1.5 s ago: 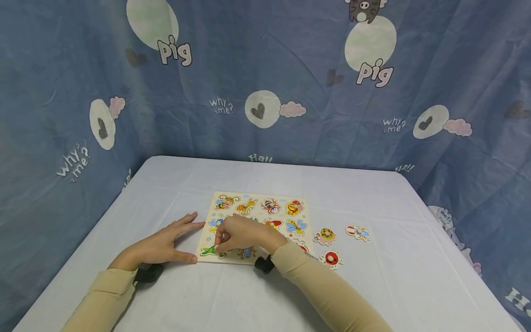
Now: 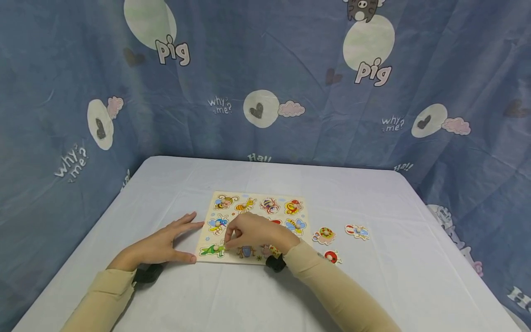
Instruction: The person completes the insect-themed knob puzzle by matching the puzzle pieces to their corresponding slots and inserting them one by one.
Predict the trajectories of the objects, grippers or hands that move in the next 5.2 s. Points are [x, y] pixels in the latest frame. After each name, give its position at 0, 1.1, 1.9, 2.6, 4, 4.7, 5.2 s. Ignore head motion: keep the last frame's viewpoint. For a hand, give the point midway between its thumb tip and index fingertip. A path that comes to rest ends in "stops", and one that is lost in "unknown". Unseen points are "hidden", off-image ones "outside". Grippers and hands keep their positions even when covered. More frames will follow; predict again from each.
right hand: [219, 245] [273, 233] [312, 227] [334, 226] [347, 229] [348, 232] [346, 235]

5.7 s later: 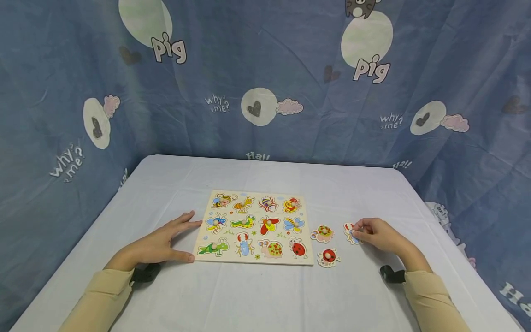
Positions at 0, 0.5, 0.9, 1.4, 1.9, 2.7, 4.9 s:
blue stag beetle puzzle piece: [353, 232] [350, 231] [342, 227] [324, 222] [301, 222] [278, 226] [243, 244]
right hand: [343, 233] [341, 230] [333, 226] [316, 223] [294, 223] [271, 225] [238, 244]

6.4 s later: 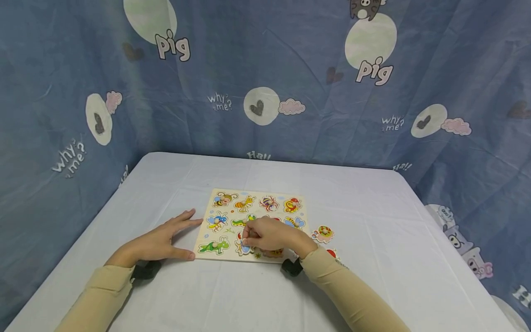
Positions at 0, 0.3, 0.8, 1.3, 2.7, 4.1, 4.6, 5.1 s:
snail puzzle piece: [323, 233] [323, 233] [323, 233] [323, 233] [323, 233] [323, 232] [307, 232] [299, 234]
right hand: [237, 243] [237, 243] [237, 243] [245, 240] [310, 226] [319, 230] [304, 231] [295, 233]

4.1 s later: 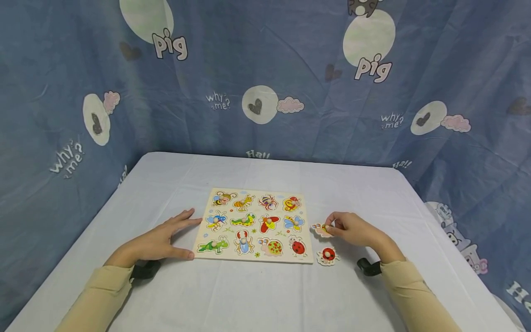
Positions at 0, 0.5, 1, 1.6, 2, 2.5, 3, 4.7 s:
snail puzzle piece: [322, 231] [306, 231] [298, 233] [289, 237] [285, 239] [280, 241] [274, 243] [269, 246]
right hand: [317, 228] [302, 230] [294, 232] [285, 236] [281, 237] [276, 240] [271, 242] [266, 247]

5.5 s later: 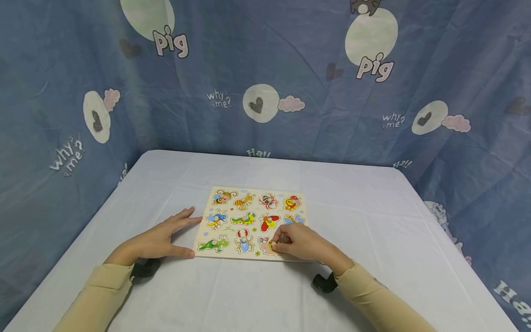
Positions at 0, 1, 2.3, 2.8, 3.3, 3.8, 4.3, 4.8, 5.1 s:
red ladybug puzzle piece: [327, 257] [327, 257] [328, 254] [328, 252] [328, 247] [330, 247] [329, 246] [321, 241] [314, 240]
right hand: [267, 246] [301, 235] [317, 254] [319, 251] [322, 247] [320, 245] [320, 244] [313, 241] [307, 239]

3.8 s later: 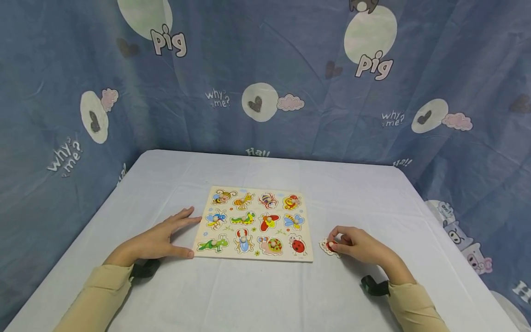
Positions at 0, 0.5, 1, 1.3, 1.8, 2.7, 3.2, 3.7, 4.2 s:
red ladybug puzzle piece: [329, 246] [329, 246] [321, 242] [314, 240] [305, 240] [298, 243] stops
right hand: [320, 244] [319, 244] [313, 240] [306, 239] [295, 240] [290, 243] stops

